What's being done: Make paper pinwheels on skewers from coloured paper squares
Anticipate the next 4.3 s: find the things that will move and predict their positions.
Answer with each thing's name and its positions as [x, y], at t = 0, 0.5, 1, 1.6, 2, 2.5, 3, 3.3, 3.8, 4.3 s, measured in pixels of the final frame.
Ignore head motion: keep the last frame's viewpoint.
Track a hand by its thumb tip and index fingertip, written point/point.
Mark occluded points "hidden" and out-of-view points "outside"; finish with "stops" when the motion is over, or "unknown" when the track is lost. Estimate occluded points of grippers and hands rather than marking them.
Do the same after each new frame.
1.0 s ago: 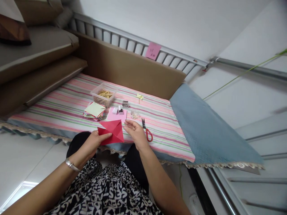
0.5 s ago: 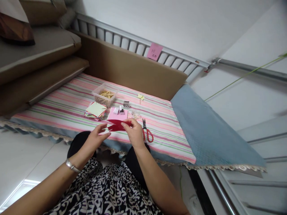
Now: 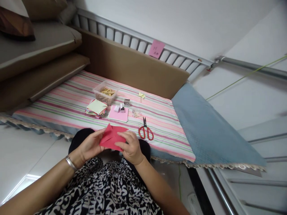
red paper square (pinwheel): [113, 137] [114, 133] [115, 133] [114, 133] [114, 133] [116, 136] [117, 130] [116, 130] [115, 130] [112, 129]
left hand: [109, 131]/[115, 130] [114, 132]/[115, 133] [117, 133]/[116, 135] [117, 134]/[116, 135] [116, 137]/[115, 133] [118, 138]/[118, 133] [118, 133]/[118, 131] [118, 132]/[117, 131] [117, 131]/[116, 130] [114, 128]/[113, 128]
right hand: [119, 143]/[114, 144] [117, 146]/[114, 144] [114, 140]/[115, 140] [116, 137]/[116, 138] [116, 137]/[118, 126] [116, 138]/[116, 122] [118, 129]/[123, 119] [117, 130]/[122, 119] [117, 130]/[122, 119] [124, 141]/[118, 134]

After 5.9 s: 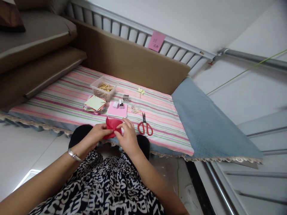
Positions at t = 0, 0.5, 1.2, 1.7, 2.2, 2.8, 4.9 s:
red paper square (pinwheel): [113, 127] [118, 135] [118, 128] [114, 125] [112, 124] [116, 127] [119, 135]
left hand: [116, 131]/[115, 130] [117, 137]/[117, 137] [117, 128]/[118, 125] [115, 125]/[114, 124] [113, 123]/[111, 123] [118, 128]/[116, 126] [120, 134]/[118, 129]
right hand: [117, 131]/[117, 127] [116, 135]/[115, 117] [119, 125]/[124, 113] [117, 122]/[123, 112] [121, 135]/[115, 129] [119, 132]/[117, 131] [121, 134]/[119, 116]

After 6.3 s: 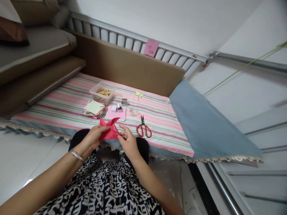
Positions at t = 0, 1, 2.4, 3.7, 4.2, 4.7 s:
red paper square (pinwheel): [110, 129] [112, 131] [112, 131] [106, 100] [102, 98] [106, 98]
left hand: [113, 128]/[111, 128] [116, 132]/[114, 132] [117, 133]/[116, 130] [107, 100]/[106, 99] [104, 98]/[104, 98] [107, 99]/[106, 98]
right hand: [118, 136]/[118, 126] [114, 136]/[115, 135] [118, 132]/[117, 135] [124, 110]/[121, 111] [121, 110]/[119, 111] [120, 107]/[120, 109]

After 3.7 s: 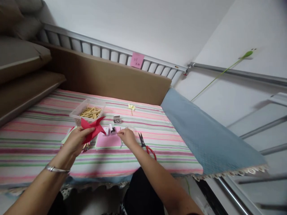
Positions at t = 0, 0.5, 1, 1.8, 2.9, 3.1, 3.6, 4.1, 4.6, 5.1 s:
red paper square (pinwheel): [93, 128] [88, 124] [93, 124] [104, 128] [106, 130] stops
left hand: [95, 129]/[94, 127] [91, 124]/[90, 125] [95, 125]/[93, 124] [106, 127]/[105, 128] [109, 128]/[109, 127] stops
right hand: [119, 134]/[116, 135] [114, 132]/[112, 133] [113, 129]/[113, 131] [114, 126]/[114, 127] [109, 132]/[108, 131] [109, 132]/[108, 132] [110, 131]/[109, 131] [110, 131]/[109, 132] [110, 130]/[110, 132] [111, 130]/[111, 131]

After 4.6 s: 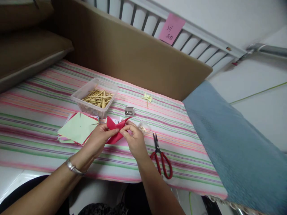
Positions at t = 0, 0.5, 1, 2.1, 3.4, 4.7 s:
red paper square (pinwheel): [117, 129] [118, 129] [117, 129] [118, 129] [117, 132] [91, 124]
left hand: [122, 128]/[121, 126] [122, 129]/[122, 127] [122, 129]/[121, 127] [123, 129]/[121, 127] [121, 131]/[121, 129] [93, 122]/[98, 118]
right hand: [121, 130]/[121, 133] [123, 129]/[123, 131] [122, 129]/[123, 131] [123, 129]/[123, 132] [120, 130]/[122, 132] [99, 98]/[98, 96]

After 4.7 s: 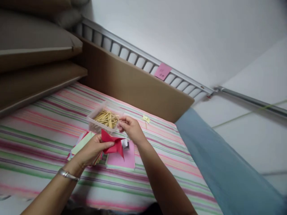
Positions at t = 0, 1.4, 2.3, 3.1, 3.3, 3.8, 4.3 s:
red paper square (pinwheel): [113, 144] [138, 158] [136, 156] [136, 156] [136, 156] [136, 156] [119, 139]
wooden skewer: [116, 125] [138, 151] [136, 151] [135, 150] [135, 151] [134, 150] [133, 149]
left hand: [116, 142]/[117, 138] [132, 153]/[139, 154] [132, 153]/[137, 153] [133, 153]/[134, 154] [133, 153]/[134, 154] [133, 153]/[134, 153] [124, 138]/[120, 137]
right hand: [119, 122]/[117, 120] [139, 152]/[138, 152] [138, 151]/[137, 151] [136, 153]/[136, 152] [136, 154]/[136, 152] [137, 154]/[136, 152] [134, 152]/[133, 151]

